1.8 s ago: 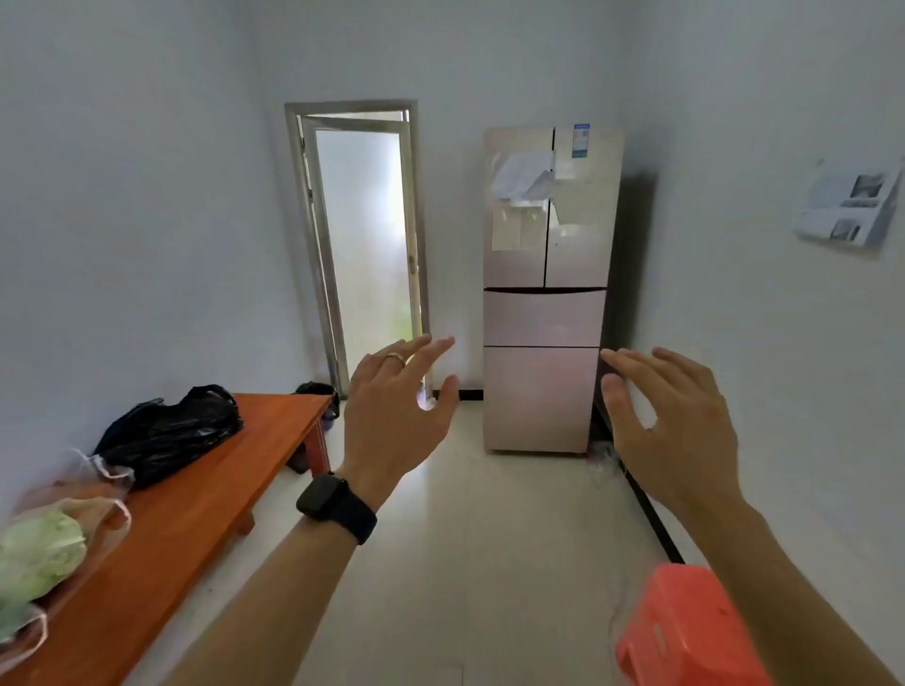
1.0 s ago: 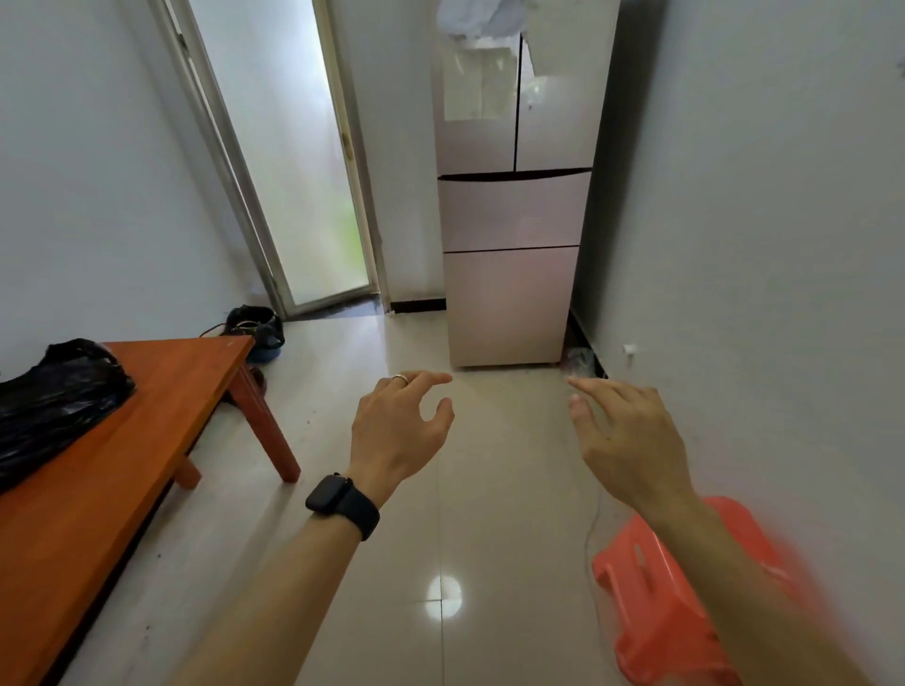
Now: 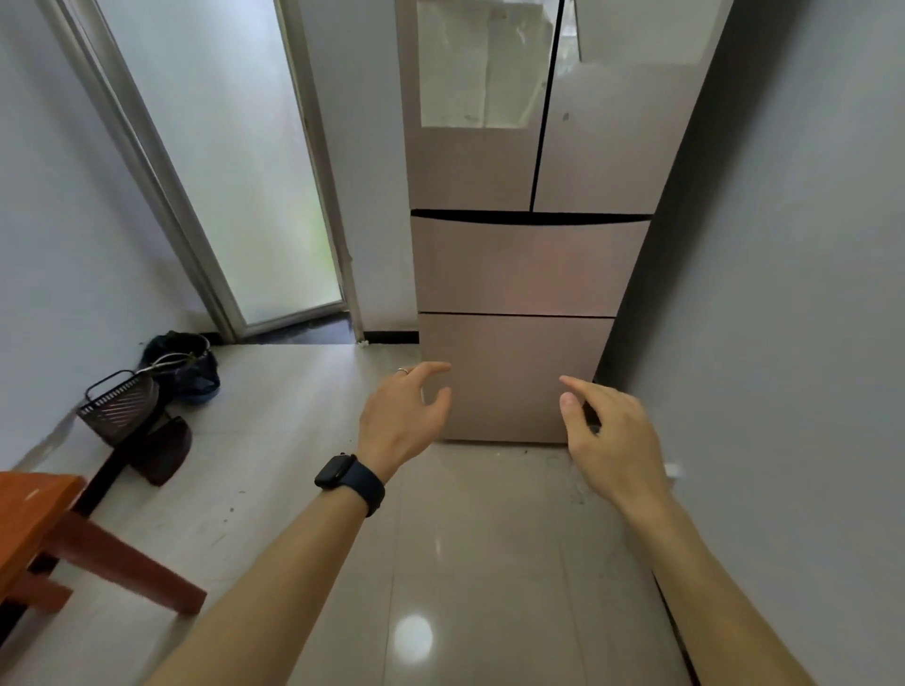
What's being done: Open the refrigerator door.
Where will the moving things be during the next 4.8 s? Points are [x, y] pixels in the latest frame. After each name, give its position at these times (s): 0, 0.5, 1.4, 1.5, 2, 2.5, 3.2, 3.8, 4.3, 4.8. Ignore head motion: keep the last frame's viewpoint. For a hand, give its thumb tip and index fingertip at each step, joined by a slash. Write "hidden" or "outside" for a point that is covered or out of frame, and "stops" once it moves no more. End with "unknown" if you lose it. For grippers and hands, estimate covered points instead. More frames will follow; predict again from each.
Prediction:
left upper refrigerator door: [475, 99] [475, 99] [476, 102] [474, 109] [471, 99] [468, 110] [469, 89] [470, 60] [391, 77] [372, 50]
right upper refrigerator door: [619, 99] [619, 99] [602, 103] [599, 103] [605, 79] [608, 79] [505, 85] stops
left hand: [447, 386]/[447, 362] [487, 241]/[488, 236] [492, 184]/[492, 212] [493, 184]/[493, 209] [493, 182]/[490, 211] [480, 199]/[484, 225] [511, 158]/[478, 132] [498, 170]/[469, 119] [385, 188]/[373, 148] [356, 164]/[321, 134]
right hand: [569, 397]/[561, 378] [554, 250]/[552, 246] [574, 189]/[566, 218] [573, 188]/[564, 215] [582, 189]/[567, 203] [591, 192]/[576, 215] [540, 202]/[535, 197] [514, 167]/[533, 148] [425, 220]/[440, 174] [398, 216]/[384, 184]

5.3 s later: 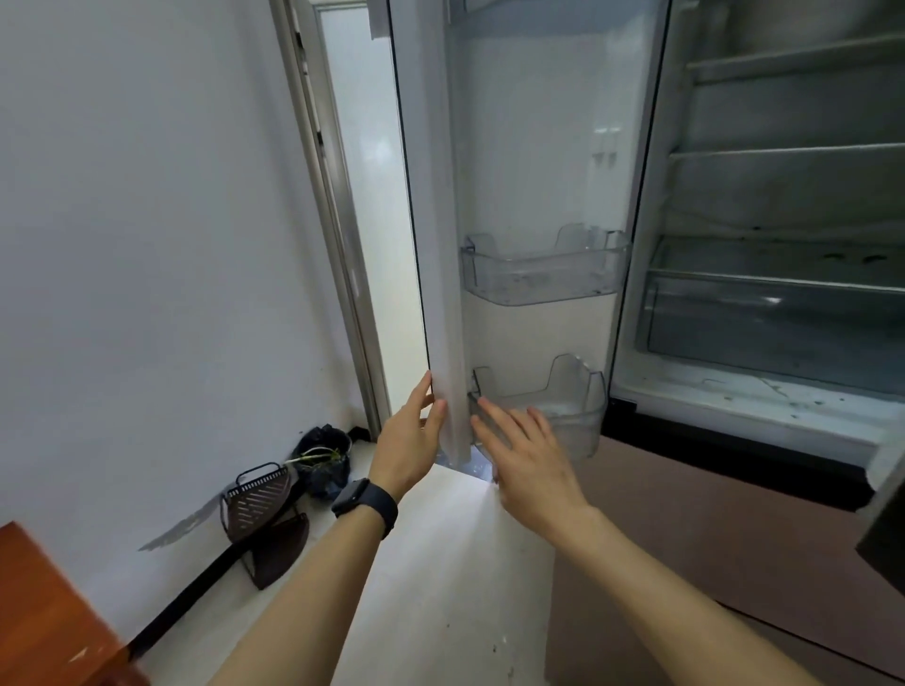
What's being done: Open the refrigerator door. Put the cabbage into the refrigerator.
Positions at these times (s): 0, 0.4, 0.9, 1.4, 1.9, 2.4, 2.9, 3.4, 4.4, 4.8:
left upper refrigerator door: [530, 219] [542, 256] [542, 256] [542, 256] [542, 256] [542, 256] [542, 256] [542, 256] hidden hidden
right upper refrigerator door: [888, 523] [888, 523] outside outside outside hidden outside outside hidden hidden
left hand: [446, 400]/[433, 367] [556, 451]/[550, 405] outside outside outside outside outside outside unknown
right hand: [509, 479]/[481, 421] [749, 545]/[751, 503] outside outside outside outside outside outside unknown

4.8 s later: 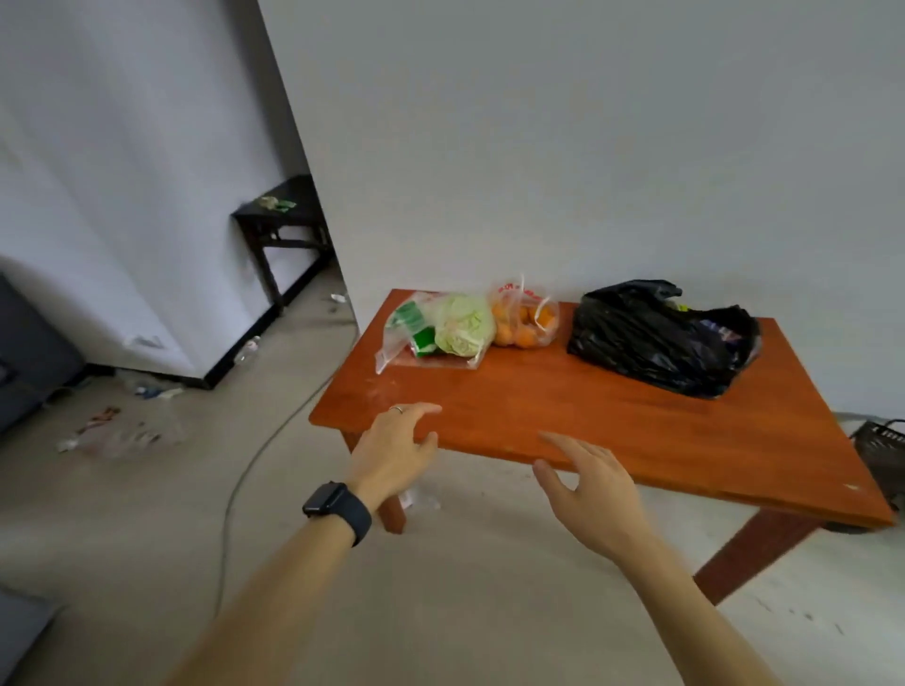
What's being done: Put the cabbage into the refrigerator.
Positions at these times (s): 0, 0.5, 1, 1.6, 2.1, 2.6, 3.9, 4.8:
green cabbage: [462, 324] [462, 324] [462, 324] [460, 316] [460, 305] [460, 310] [458, 306] [613, 372]
left hand: [435, 431]/[440, 406] [434, 353]/[439, 339] [435, 325]/[454, 296] [436, 306]/[463, 290] [445, 287]/[461, 285] [459, 295]/[441, 301] [466, 268]/[453, 290] [646, 334]/[643, 335]
right hand: [538, 458]/[540, 424] [453, 358]/[462, 343] [456, 319]/[476, 304] [482, 294]/[486, 303] [491, 311]/[490, 309] [477, 294]/[490, 321] [469, 278]/[493, 302] [655, 354]/[643, 386]

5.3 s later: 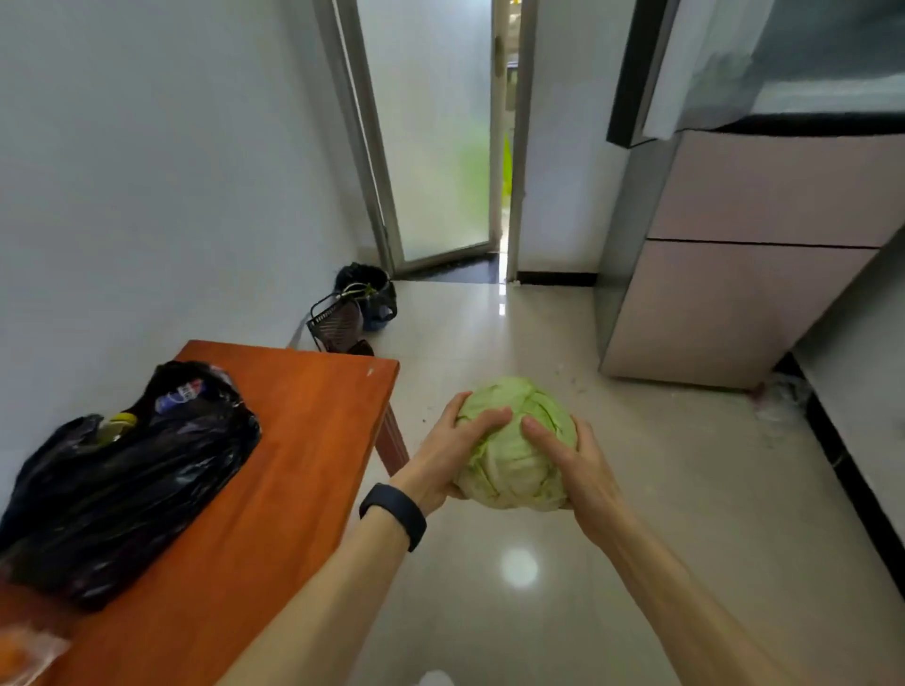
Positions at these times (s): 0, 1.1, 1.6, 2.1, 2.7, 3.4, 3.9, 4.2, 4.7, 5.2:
green cabbage: [515, 444] outside outside outside outside outside outside outside outside outside
left hand: [513, 405]/[486, 392] outside outside outside outside outside outside outside [823, 39]/[811, 21] [799, 177]/[778, 167]
right hand: [522, 422]/[545, 414] outside outside outside outside outside outside outside [893, 26]/[884, 18] [853, 158]/[830, 154]

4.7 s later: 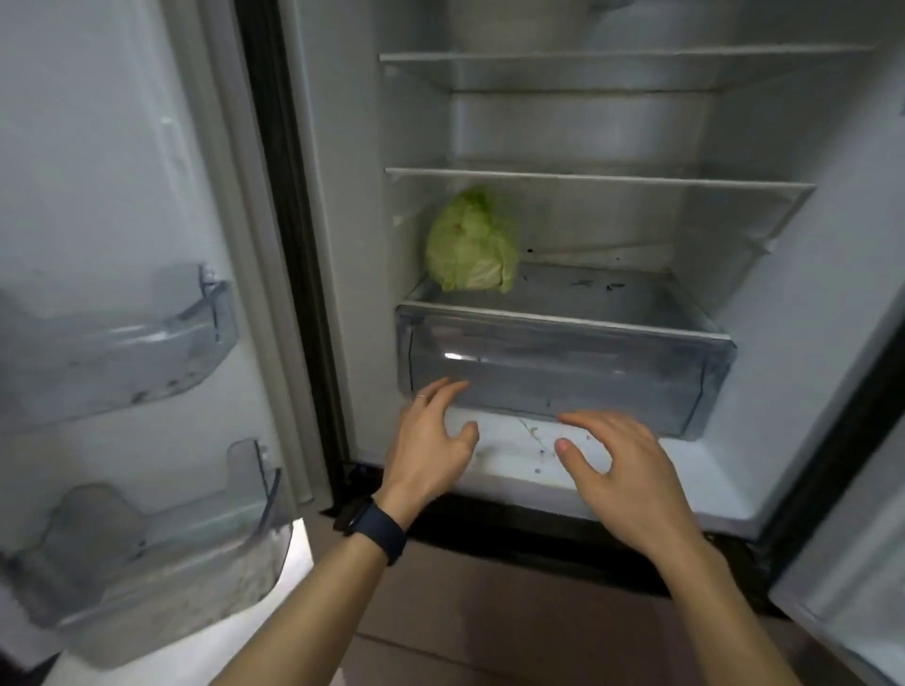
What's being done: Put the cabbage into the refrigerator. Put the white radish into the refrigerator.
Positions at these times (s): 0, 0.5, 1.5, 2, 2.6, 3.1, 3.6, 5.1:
left hand: [472, 422]/[464, 381] outside unknown
right hand: [562, 442]/[556, 414] outside unknown

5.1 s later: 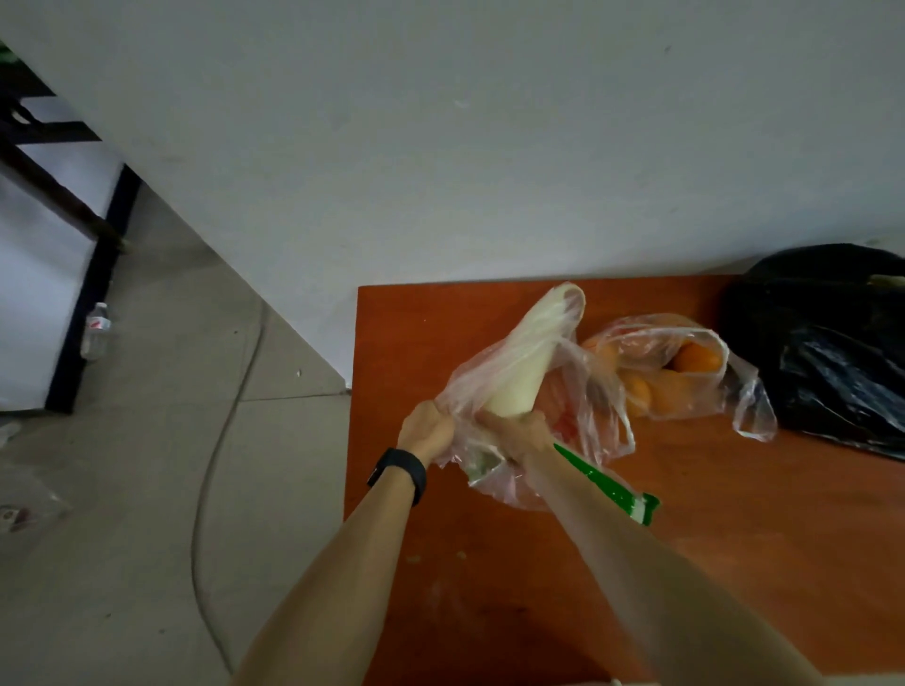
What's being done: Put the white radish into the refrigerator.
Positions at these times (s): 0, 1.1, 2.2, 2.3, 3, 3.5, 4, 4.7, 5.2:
white radish: [520, 371] [560, 422] outside outside hidden hidden hidden hidden hidden
left hand: [447, 406]/[446, 416] [468, 408]/[508, 368] outside unknown
right hand: [468, 408]/[506, 420] [574, 481]/[593, 465] unknown

